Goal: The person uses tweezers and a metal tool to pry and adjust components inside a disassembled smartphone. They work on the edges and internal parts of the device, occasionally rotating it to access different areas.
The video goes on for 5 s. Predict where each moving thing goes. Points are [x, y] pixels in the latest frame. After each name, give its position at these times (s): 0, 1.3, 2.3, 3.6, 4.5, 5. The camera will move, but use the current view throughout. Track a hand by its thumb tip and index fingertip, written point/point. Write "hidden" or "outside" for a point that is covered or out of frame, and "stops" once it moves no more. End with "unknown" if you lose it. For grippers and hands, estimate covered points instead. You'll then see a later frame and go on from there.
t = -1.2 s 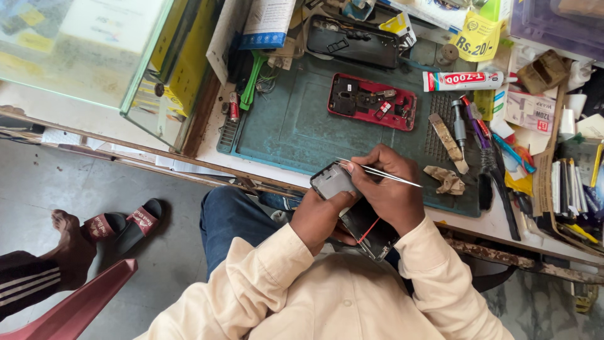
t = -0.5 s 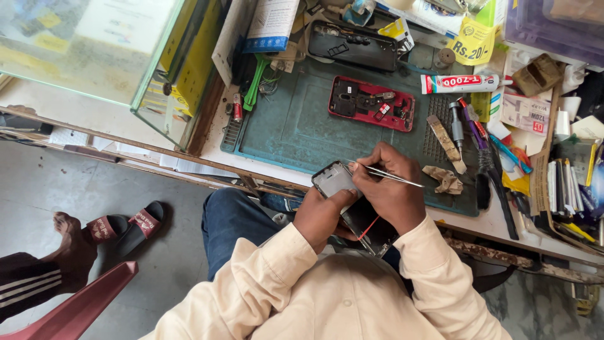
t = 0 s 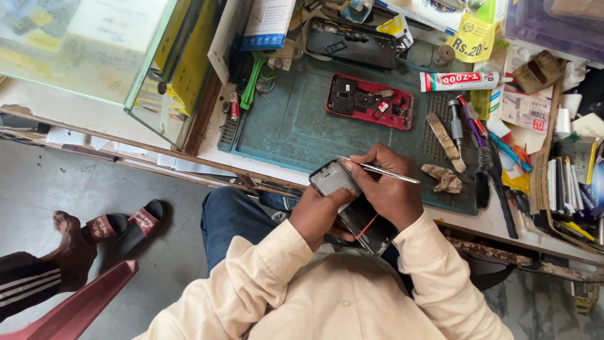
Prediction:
disassembled smartphone with red rubber band: [354, 207] [353, 206] [354, 207] [354, 206] [345, 220] [354, 216]
metal tweezers: [379, 170] [380, 166] [385, 174] [380, 165] [409, 187] [392, 183]
left hand: [349, 191]/[353, 186] [349, 188]/[354, 183] [350, 189]/[354, 185] [350, 190]/[354, 185] [336, 201]/[347, 185] [347, 193]/[357, 194]
right hand: [348, 165]/[356, 164] [349, 160]/[362, 161] [353, 167]/[361, 167] [348, 164]/[357, 161] [375, 178]/[379, 165] [362, 175]/[363, 167]

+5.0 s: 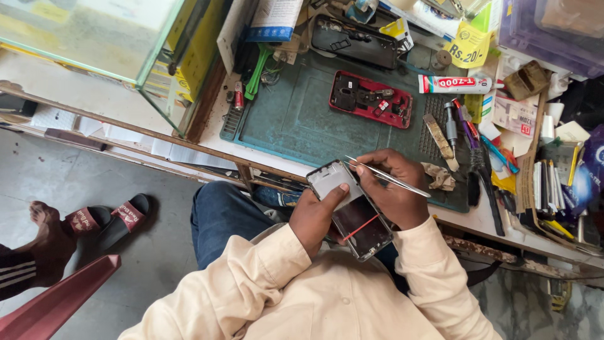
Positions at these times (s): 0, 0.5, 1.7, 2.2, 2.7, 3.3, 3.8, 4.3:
disassembled smartphone with red rubber band: [350, 210] [350, 208] [349, 206] [348, 207] [349, 209] [352, 222] [296, 203] [326, 197]
metal tweezers: [388, 177] [382, 175] [378, 169] [375, 167] [371, 170] [413, 169] [394, 174] [420, 193]
left hand: [343, 186]/[352, 189] [344, 185]/[353, 187] [343, 183]/[353, 187] [342, 183]/[351, 187] [342, 185]/[351, 188] [351, 199]/[358, 188] [289, 185]/[300, 176] [318, 193]/[329, 171]
right hand: [359, 169]/[360, 161] [353, 167]/[358, 163] [349, 163]/[353, 160] [346, 163]/[351, 159] [340, 167]/[346, 162] [387, 161]/[381, 152] [378, 168]/[379, 149] [387, 186]/[399, 170]

